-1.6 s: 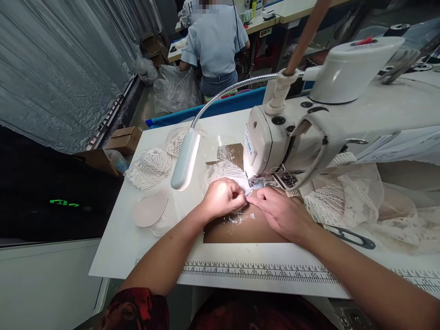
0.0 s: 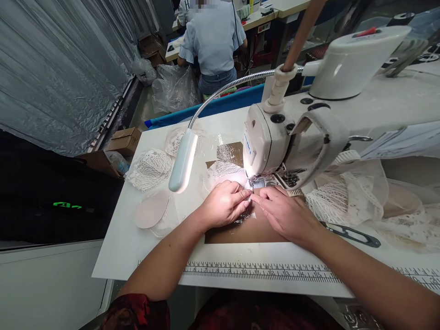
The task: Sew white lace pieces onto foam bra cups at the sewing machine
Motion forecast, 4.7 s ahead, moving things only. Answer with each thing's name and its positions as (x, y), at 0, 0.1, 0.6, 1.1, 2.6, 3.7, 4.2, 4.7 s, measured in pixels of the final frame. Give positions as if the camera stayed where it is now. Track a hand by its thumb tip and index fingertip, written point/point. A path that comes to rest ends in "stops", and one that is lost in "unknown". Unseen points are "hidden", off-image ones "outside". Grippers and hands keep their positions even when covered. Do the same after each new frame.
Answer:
left hand: (250, 202)/(252, 193) (246, 202)/(250, 195) (248, 206)/(251, 199) (249, 206)/(253, 199) (246, 201)/(246, 203) (250, 208)/(252, 202) (248, 204)/(251, 196) (248, 204)/(252, 195)

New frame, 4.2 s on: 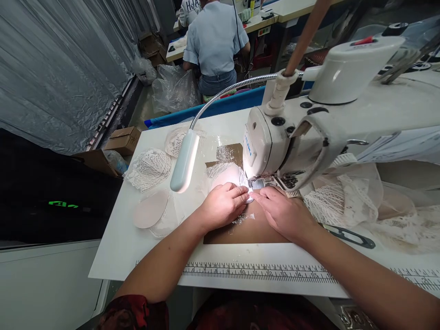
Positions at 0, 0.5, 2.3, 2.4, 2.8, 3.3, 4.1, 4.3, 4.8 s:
pale pink foam bra cup with white lace: (227, 176) (227, 175) (204, 169) stops
pale pink foam bra cup with white lace: (151, 211) (151, 211) (153, 220) (152, 222) (242, 238) (249, 223) (245, 219) (242, 217) (239, 212)
left hand: (247, 205)/(250, 197) (247, 204)/(251, 196) (145, 208)/(142, 208) (146, 219)/(144, 222) (235, 227)/(238, 199) (238, 193)/(241, 188) (248, 205)/(249, 188) (245, 202)/(249, 186) (252, 216)/(252, 199)

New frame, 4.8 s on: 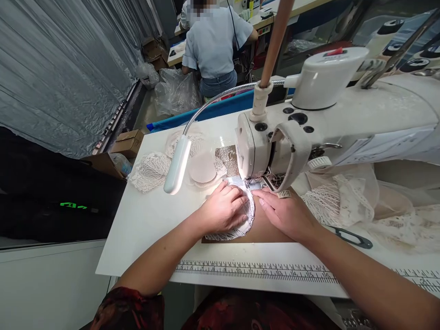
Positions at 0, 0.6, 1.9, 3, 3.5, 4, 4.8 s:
pale pink foam bra cup with white lace: (235, 213) (234, 211) (231, 204) (227, 189) (226, 184) (226, 185) (226, 188)
left hand: (248, 216)/(249, 199) (245, 213)/(247, 198) (245, 207)/(252, 195) (241, 197)/(247, 187) (242, 212)/(243, 199) (235, 193)/(226, 203) (237, 230)/(244, 226)
right hand: (263, 197)/(252, 196) (265, 203)/(249, 196) (262, 198)/(248, 192) (262, 201)/(248, 193) (264, 204)/(250, 200) (262, 205)/(247, 201) (264, 209)/(246, 206)

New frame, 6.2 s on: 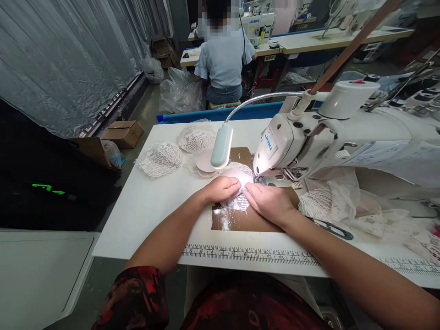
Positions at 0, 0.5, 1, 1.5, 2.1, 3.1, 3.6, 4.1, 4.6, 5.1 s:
left hand: (242, 186)/(233, 194) (243, 188)/(235, 197) (245, 202)/(248, 199) (253, 193)/(256, 191) (258, 197)/(260, 189) (256, 198)/(260, 188) (253, 203)/(257, 198) (251, 204)/(256, 201) (250, 205)/(255, 204) (257, 199)/(258, 192)
right hand: (248, 191)/(249, 192) (262, 233)/(261, 238) (268, 199)/(257, 198) (269, 201)/(254, 197) (270, 200)/(256, 196) (272, 199)/(258, 192) (273, 209)/(256, 205) (274, 210)/(259, 208) (273, 207)/(259, 204) (271, 208)/(257, 206)

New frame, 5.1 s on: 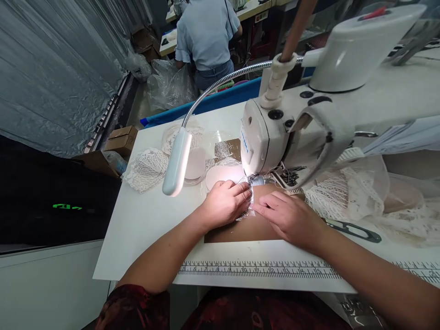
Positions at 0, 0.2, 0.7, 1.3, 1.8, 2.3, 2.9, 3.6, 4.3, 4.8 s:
pale pink foam bra cup with white lace: (228, 179) (228, 178) (226, 174) (222, 168) (235, 201) (233, 201) (229, 190) (226, 189) (221, 192) (223, 187)
left hand: (251, 204)/(252, 193) (247, 203)/(250, 191) (245, 196)/(250, 187) (241, 191)/(247, 181) (244, 205)/(242, 194) (244, 211)/(251, 192) (238, 217)/(251, 200) (240, 189)/(228, 200) (244, 211)/(240, 206) (247, 215)/(250, 201)
right hand: (268, 211)/(254, 210) (269, 211)/(254, 210) (269, 202)/(253, 195) (270, 197)/(251, 188) (273, 196)/(257, 189) (268, 203)/(256, 197) (268, 200)/(256, 196) (255, 201)/(253, 187) (266, 217)/(261, 220) (268, 216)/(254, 211)

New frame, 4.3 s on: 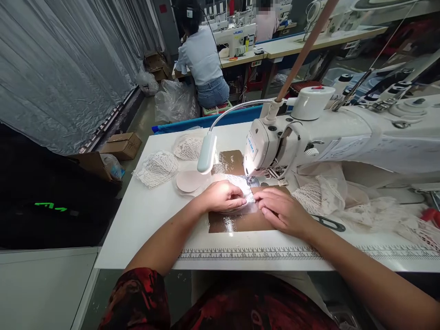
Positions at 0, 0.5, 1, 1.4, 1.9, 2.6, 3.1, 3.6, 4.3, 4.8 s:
pale pink foam bra cup with white lace: (227, 188) (228, 185) (228, 185) (228, 182) (228, 179) (225, 173) (224, 172) (231, 198) (241, 216) (241, 223)
black thread snips: (328, 223) (328, 223) (328, 223) (328, 223) (328, 223) (328, 223) (328, 223) (327, 225) (325, 229) (266, 200)
left hand: (246, 202)/(242, 201) (248, 206)/(250, 198) (251, 204)/(251, 192) (250, 201)/(250, 191) (246, 196)/(249, 190) (239, 190)/(246, 184) (240, 189)/(241, 177) (239, 209)/(246, 210) (240, 202)/(237, 190) (247, 205)/(247, 205)
right hand: (263, 207)/(259, 211) (264, 210)/(252, 207) (265, 210)/(254, 208) (264, 207)/(253, 202) (263, 204)/(252, 200) (260, 199)/(249, 193) (274, 205)/(264, 198) unknown

